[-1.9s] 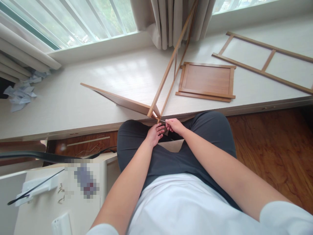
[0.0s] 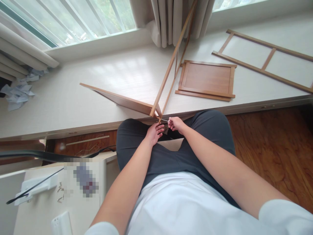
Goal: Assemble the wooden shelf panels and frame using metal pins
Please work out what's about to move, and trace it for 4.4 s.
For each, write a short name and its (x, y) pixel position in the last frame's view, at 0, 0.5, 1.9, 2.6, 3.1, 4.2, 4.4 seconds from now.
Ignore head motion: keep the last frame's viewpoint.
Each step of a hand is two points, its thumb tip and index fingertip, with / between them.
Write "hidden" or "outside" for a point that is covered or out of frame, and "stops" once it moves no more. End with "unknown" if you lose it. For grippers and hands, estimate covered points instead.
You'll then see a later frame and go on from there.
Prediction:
right hand: (169, 118)/(169, 124) (169, 119)/(170, 124) (168, 119)/(170, 120) (168, 123)/(171, 121) (172, 118)/(172, 120) (170, 123)/(170, 126) (173, 127)/(172, 129)

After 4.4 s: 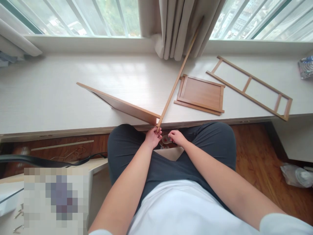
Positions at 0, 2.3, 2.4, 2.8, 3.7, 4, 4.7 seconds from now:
wooden ladder-shaped side frame: (180, 73) (153, 73) (153, 73) (153, 73) (153, 73) (171, 80) (173, 78)
wooden shelf panel: (122, 106) (121, 109) (121, 109) (121, 109) (121, 109) (111, 100) (112, 100)

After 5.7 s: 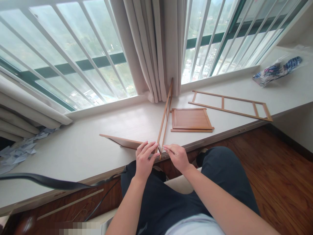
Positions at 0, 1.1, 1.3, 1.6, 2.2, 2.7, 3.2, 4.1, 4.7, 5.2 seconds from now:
small metal hex key: (165, 149) (169, 147) (169, 155) (165, 157) stops
wooden shelf panel: (125, 142) (123, 147) (132, 147) (137, 145) (136, 145) stops
left hand: (158, 153)/(157, 144) (156, 157)/(155, 149) (144, 160)/(146, 157) (158, 160)/(159, 158) (162, 156)/(163, 158) stops
right hand: (166, 149)/(162, 148) (170, 145)/(171, 152) (170, 153)/(172, 158) (166, 156)/(168, 160) (166, 155)/(167, 160) (167, 157)/(167, 160) (167, 157)/(167, 158) (168, 150)/(169, 161) (170, 155)/(172, 158) (169, 156)/(172, 157)

